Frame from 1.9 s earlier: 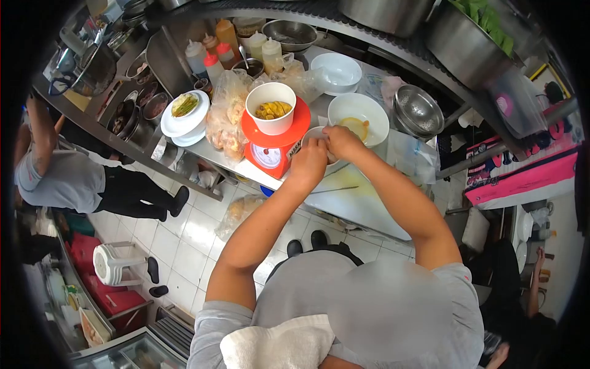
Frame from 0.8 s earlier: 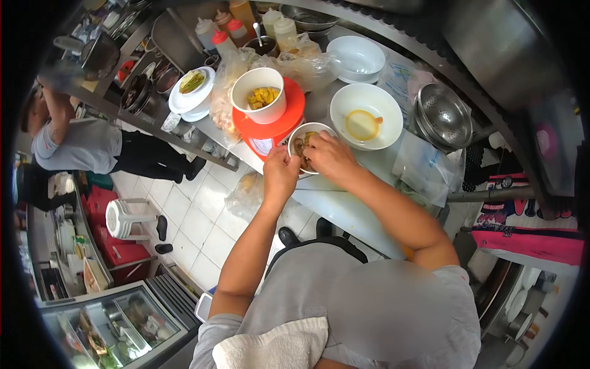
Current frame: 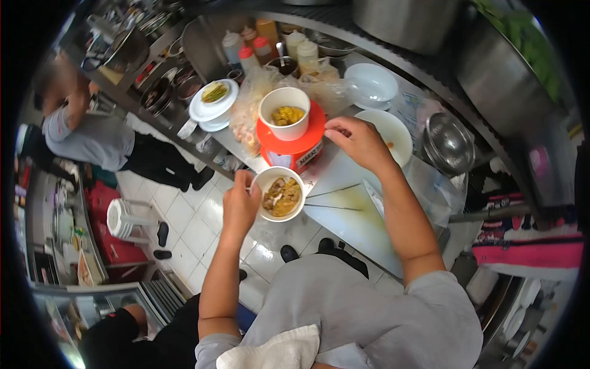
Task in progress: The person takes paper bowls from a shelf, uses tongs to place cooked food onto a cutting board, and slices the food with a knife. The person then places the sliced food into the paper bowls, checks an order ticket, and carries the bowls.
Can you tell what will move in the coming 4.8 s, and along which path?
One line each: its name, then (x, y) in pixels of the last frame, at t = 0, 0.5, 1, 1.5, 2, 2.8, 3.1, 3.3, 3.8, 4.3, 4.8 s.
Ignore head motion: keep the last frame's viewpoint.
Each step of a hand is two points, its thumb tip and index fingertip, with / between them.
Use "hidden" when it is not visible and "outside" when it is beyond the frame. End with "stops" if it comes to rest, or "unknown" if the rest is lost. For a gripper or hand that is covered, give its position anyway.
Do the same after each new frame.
white paper bowl of sliced meat: (278, 194) (280, 165) (270, 174) (194, 269) (198, 272) (184, 229) (180, 213) (177, 208) (180, 198) (181, 201) (184, 200)
white paper bowl of yellow food: (285, 113) (286, 112) (271, 122) (171, 233) (176, 250) (165, 209) (162, 194) (163, 186) (170, 174) stops
left hand: (257, 183)/(251, 174) (276, 141)/(281, 125) (253, 149)/(255, 141) (176, 255)/(175, 251) (182, 264)/(181, 260) unknown
right hand: (329, 131)/(330, 125) (406, 192)/(405, 188) (370, 198)/(369, 192) (268, 258)/(269, 247) (208, 187)/(205, 172) unknown

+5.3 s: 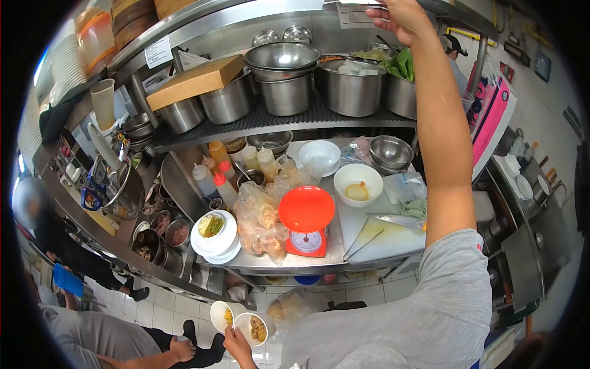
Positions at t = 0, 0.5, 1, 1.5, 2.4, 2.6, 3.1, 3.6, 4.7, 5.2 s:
white paper bowl of sliced meat: (252, 328) (252, 329) (253, 328) (254, 328) (253, 325) (255, 326) (251, 328) (257, 329) (249, 361) (246, 335)
white paper bowl of yellow food: (223, 315) (222, 315) (224, 314) (225, 314) (224, 310) (227, 310) (221, 315) (224, 316) (218, 360) (216, 324)
white printed order ticket: (355, 3) (357, 6) (351, 11) (349, 24) (355, 28) (366, 29) (396, 33) (403, 17) (397, 15) hidden
white printed order ticket: (159, 52) (159, 52) (159, 52) (159, 52) (159, 52) (159, 52) (159, 52) (159, 52) (203, 36) (397, 22)
white printed order ticket: (355, 17) (355, 17) hidden hidden hidden hidden (407, 29) hidden hidden hidden
left hand: (236, 327)/(232, 324) (235, 327)/(232, 324) (236, 327)/(233, 324) (237, 326)/(234, 324) (237, 323)/(234, 320) (239, 324)/(236, 321) (235, 327)/(232, 324) (237, 328)/(233, 325) (234, 365)/(232, 364) (230, 336)/(228, 334)
right hand: outside (373, 0)/outside (372, 15)/(359, 10) (368, 23)/(357, 12) (359, 14)/(358, 15) (357, 10)/(359, 10) (395, 37)/(399, 37) (411, 24)/(398, 30) (218, 35)/(207, 31) (404, 33)/(396, 20)

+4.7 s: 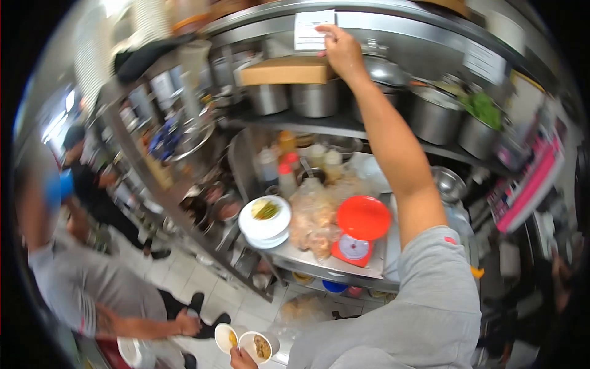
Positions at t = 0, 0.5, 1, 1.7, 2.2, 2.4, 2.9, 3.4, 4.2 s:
white paper bowl of sliced meat: (257, 347) (266, 321) (271, 343) outside outside outside (112, 340) (96, 308) (91, 292)
white paper bowl of yellow food: (227, 338) (241, 302) (237, 336) outside outside (108, 366) (101, 332) (88, 302) (85, 289)
white printed order ticket: (314, 30) (480, 66) hidden hidden hidden hidden hidden hidden hidden
left hand: (241, 346)/(238, 345) (251, 317)/(248, 315) (249, 349)/(246, 348) outside outside outside outside (104, 352)/(105, 353) (96, 340)/(89, 343)
right hand: (330, 35)/(319, 28) (484, 77)/(479, 63) (408, 143)/(402, 144) outside outside (113, 365)/(113, 364) (105, 333)/(104, 331) (92, 303)/(92, 301) (88, 288)/(88, 287)

